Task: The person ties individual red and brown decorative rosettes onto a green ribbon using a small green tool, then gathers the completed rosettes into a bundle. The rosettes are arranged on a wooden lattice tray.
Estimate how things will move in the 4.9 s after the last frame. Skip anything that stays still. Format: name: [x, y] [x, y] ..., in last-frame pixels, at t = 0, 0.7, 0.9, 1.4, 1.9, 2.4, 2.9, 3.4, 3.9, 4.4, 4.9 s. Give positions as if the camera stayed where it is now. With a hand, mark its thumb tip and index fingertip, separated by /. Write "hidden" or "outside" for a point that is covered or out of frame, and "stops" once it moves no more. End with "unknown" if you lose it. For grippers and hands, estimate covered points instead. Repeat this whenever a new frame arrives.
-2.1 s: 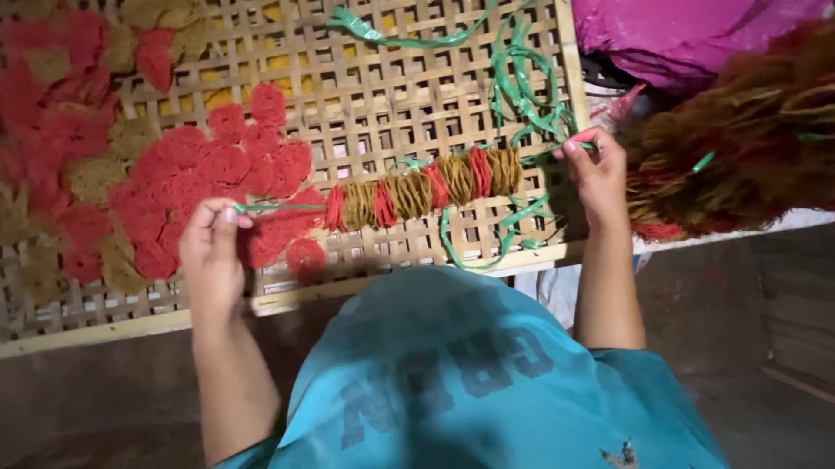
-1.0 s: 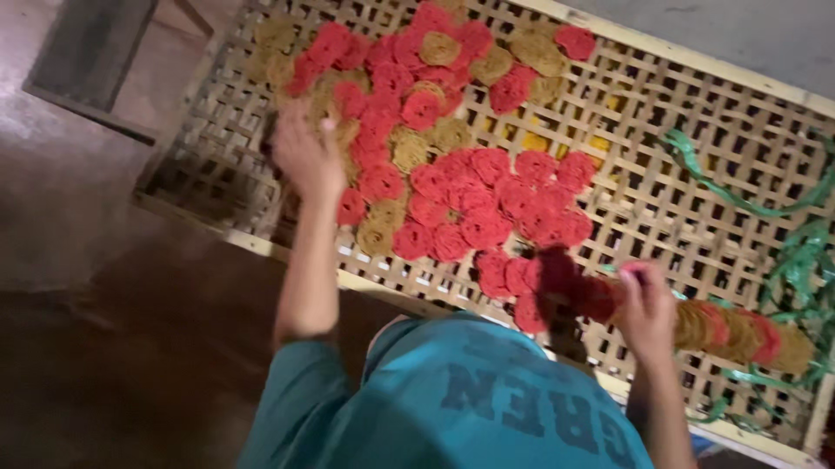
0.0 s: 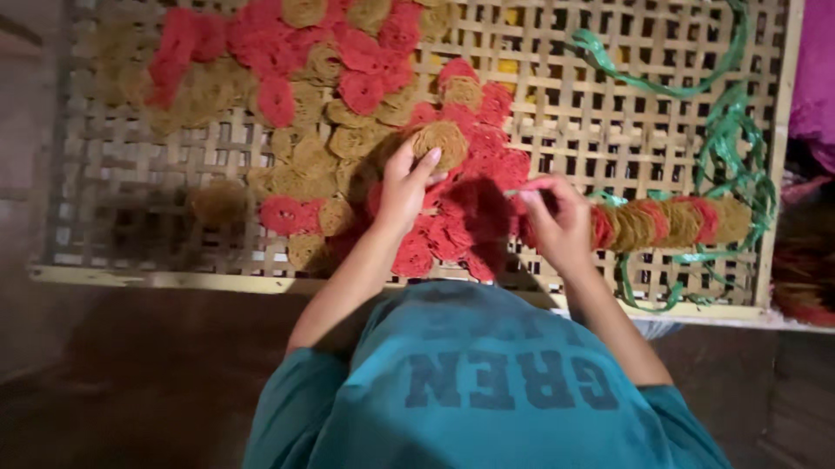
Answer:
green ribbon strung with red and brown rosettes: [637, 224] [636, 222] [636, 224] [635, 223] [637, 222] [634, 223] [643, 227] [655, 229] [650, 224] [649, 223] [638, 220]
brown rosette: [440, 146] [483, 187] [486, 189] [489, 190] [491, 191] [482, 195] hidden hidden hidden hidden hidden
brown rosette: hidden [427, 140] [427, 140] [427, 140] [427, 140] [427, 140] [439, 135] [498, 190] [488, 200] [485, 198] [490, 214]
left hand: [437, 154]/[436, 127] [471, 197]/[479, 165] [475, 201]/[482, 168] [480, 201]/[487, 167] [479, 206]/[489, 167] [475, 199]/[486, 174] [421, 153]/[430, 125] [482, 193]/[481, 188] [463, 203]/[474, 195] [454, 200]/[467, 191] [478, 214]/[477, 210]
right hand: [525, 194]/[524, 194] [500, 197]/[505, 193] [499, 198]/[507, 196] [499, 200]/[507, 198] [497, 200]/[505, 198] [500, 201]/[505, 196] [504, 198]/[508, 195] [499, 207]/[501, 196] [494, 216]/[492, 195] [494, 215]/[493, 202] [511, 211]/[519, 186]

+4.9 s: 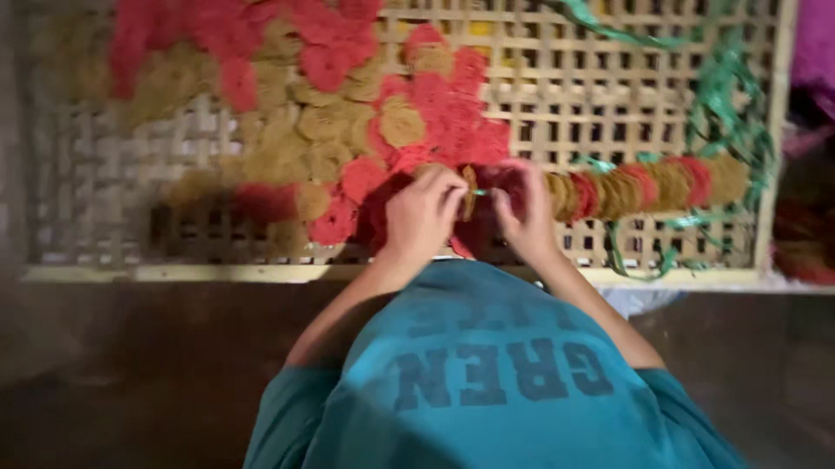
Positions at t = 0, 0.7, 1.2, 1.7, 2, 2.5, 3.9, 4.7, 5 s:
green ribbon strung with red and brown rosettes: [626, 189] [612, 200] [619, 197] [622, 202] [606, 199] [603, 201] [603, 196] [599, 196] [604, 202]
brown rosette: hidden [305, 137] [439, 164] [460, 178] [470, 203] hidden hidden hidden hidden
brown rosette: hidden hidden [329, 166] [329, 166] [329, 166] [312, 162] [462, 195] hidden hidden
brown rosette: hidden hidden [358, 136] [358, 136] [358, 136] [358, 136] [358, 136] [343, 125] [371, 143]
left hand: [461, 193]/[459, 189] [329, 132]/[299, 122] [417, 168]/[423, 155] [442, 195]/[458, 174] [459, 201]/[467, 193] [325, 169]/[312, 133] [459, 190]/[470, 171] [360, 141]/[337, 120] [372, 146]/[366, 122]
right hand: [495, 188]/[501, 161] [474, 195]/[468, 189] [458, 187]/[462, 181] [470, 191]/[474, 184] [500, 187]/[498, 168] [497, 193]/[483, 181] [481, 189]/[491, 188] [501, 191]/[491, 190] [473, 189]/[473, 181]

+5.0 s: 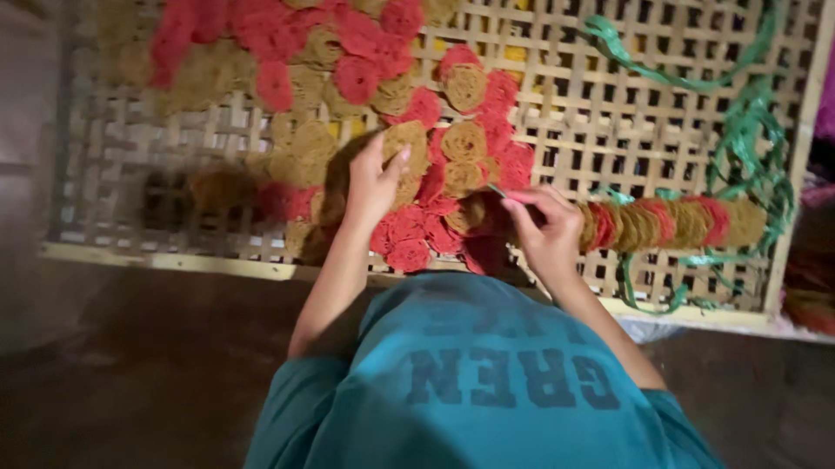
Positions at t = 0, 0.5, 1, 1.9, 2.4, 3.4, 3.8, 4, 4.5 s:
green ribbon strung with red and brown rosettes: [639, 225] [653, 221] [654, 221] [623, 222] [642, 241] [630, 233] [619, 233] [621, 240] [624, 230]
brown rosette: [404, 147] [482, 181] [486, 180] hidden hidden hidden hidden hidden hidden
brown rosette: hidden hidden hidden hidden [444, 167] [522, 230] hidden hidden hidden
brown rosette: hidden hidden hidden hidden hidden hidden [294, 153] [303, 139] [417, 152]
left hand: [410, 149]/[405, 126] [474, 187]/[490, 168] [482, 191]/[494, 171] [521, 209]/[535, 187] [431, 174]/[439, 161] [501, 222]/[526, 194] [376, 156]/[382, 110] [333, 141]/[334, 114] [398, 148]/[403, 151]
right hand: [508, 200]/[509, 192] [511, 197]/[516, 191] [505, 204]/[510, 192] [555, 212]/[546, 206] [507, 207]/[510, 201] [562, 203]/[571, 175] [541, 208]/[530, 214] [539, 207]/[526, 209] [500, 206]/[505, 203]

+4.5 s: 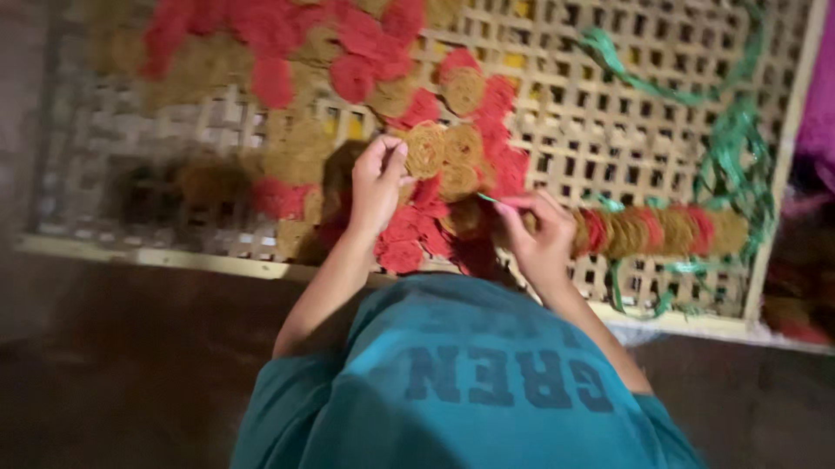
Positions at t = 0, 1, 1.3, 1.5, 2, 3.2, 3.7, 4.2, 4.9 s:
green ribbon strung with red and brown rosettes: [624, 232] [633, 231] [612, 236] [600, 238] [613, 243] [621, 238] [596, 245] [613, 245] [619, 246]
brown rosette: [421, 150] [488, 189] [497, 223] hidden hidden hidden hidden hidden hidden
brown rosette: hidden hidden hidden hidden [270, 136] [485, 200] hidden hidden hidden
red rosette: hidden hidden hidden hidden hidden hidden hidden [425, 135] [475, 198]
left hand: [402, 146]/[406, 149] [471, 204]/[481, 195] [488, 223]/[500, 217] [504, 222]/[518, 211] [286, 136]/[263, 130] [470, 208]/[485, 192] [517, 226]/[531, 218] [410, 141]/[410, 125] [458, 202]/[466, 187]
right hand: [502, 205]/[507, 202] [495, 203]/[506, 199] [553, 214]/[569, 187] [545, 223]/[540, 204] [509, 212]/[502, 204] [494, 210]/[502, 206] [531, 232]/[519, 228] [512, 220]/[512, 215] [492, 213]/[497, 208]

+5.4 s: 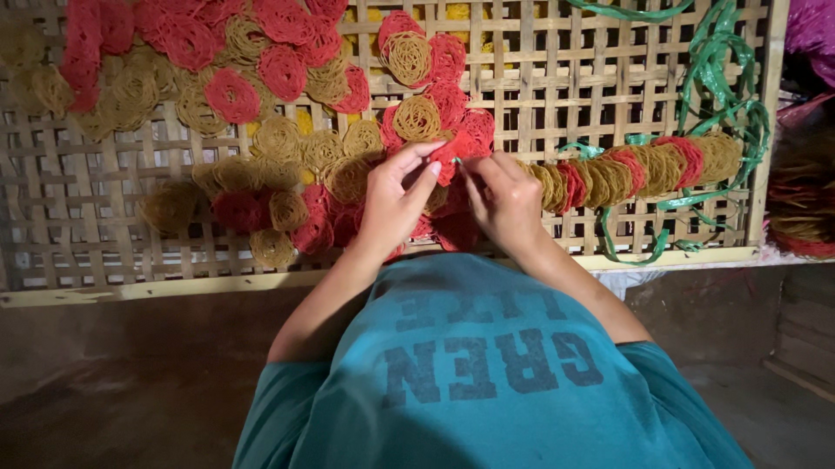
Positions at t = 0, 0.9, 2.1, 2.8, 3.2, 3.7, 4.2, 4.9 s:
red rosette: [451, 155] [454, 158] [461, 177] [471, 189] [482, 195] hidden hidden hidden
red rosette: hidden hidden hidden hidden hidden [394, 164] [435, 167] [441, 171]
left hand: [437, 165]/[443, 144] [434, 162]/[443, 142] [447, 188]/[448, 181] [442, 177]/[440, 173] [432, 175]/[429, 162] [380, 158]/[378, 155] [410, 163]/[413, 160] [421, 166]/[421, 161]
right hand: [466, 172]/[469, 166] [464, 174]/[468, 170] [469, 178]/[481, 180] [478, 190]/[475, 175] [500, 176]/[490, 179] [497, 179]/[497, 179] [454, 183]/[460, 177] [452, 183]/[459, 179]

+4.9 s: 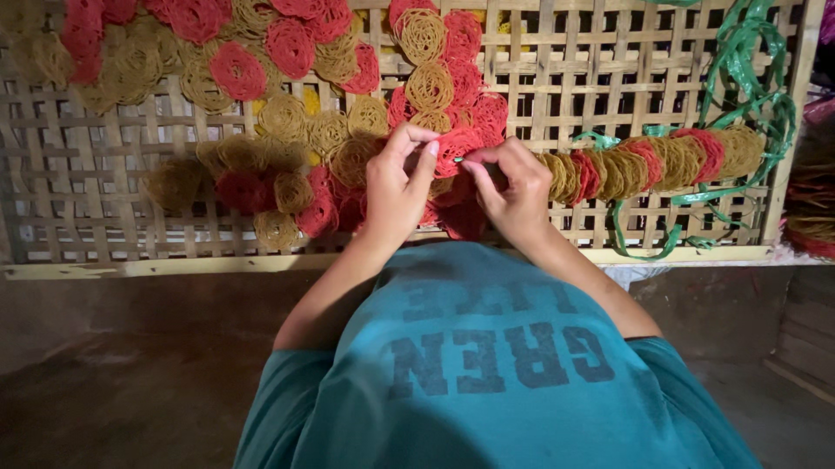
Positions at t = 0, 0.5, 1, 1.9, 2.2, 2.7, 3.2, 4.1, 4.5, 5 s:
green ribbon strung with red and brown rosettes: [618, 168] [620, 168] [621, 167] [608, 172] [613, 169] [611, 170] [618, 163] [626, 162] [640, 161] [638, 162]
red rosette: [455, 150] [457, 151] [462, 151] [490, 183] [500, 174] hidden hidden hidden hidden hidden
red rosette: hidden hidden hidden hidden hidden [392, 172] [444, 153] [460, 162] [468, 178] hidden
left hand: [435, 144]/[434, 139] [437, 146]/[438, 141] [444, 156]/[449, 150] [453, 169]/[462, 161] [393, 209]/[409, 187] [393, 179]/[387, 158] [426, 163]/[428, 147] [446, 172]/[459, 148] [456, 161]/[461, 155] [477, 183]/[488, 161]
right hand: [466, 163]/[474, 159] [469, 164]/[477, 161] [467, 166]/[476, 162] [519, 161]/[509, 167] [547, 158]/[542, 159] [476, 180]/[468, 176] [470, 160]/[476, 152] [471, 160]/[482, 156] [489, 172]/[495, 161] [486, 178]/[483, 167]

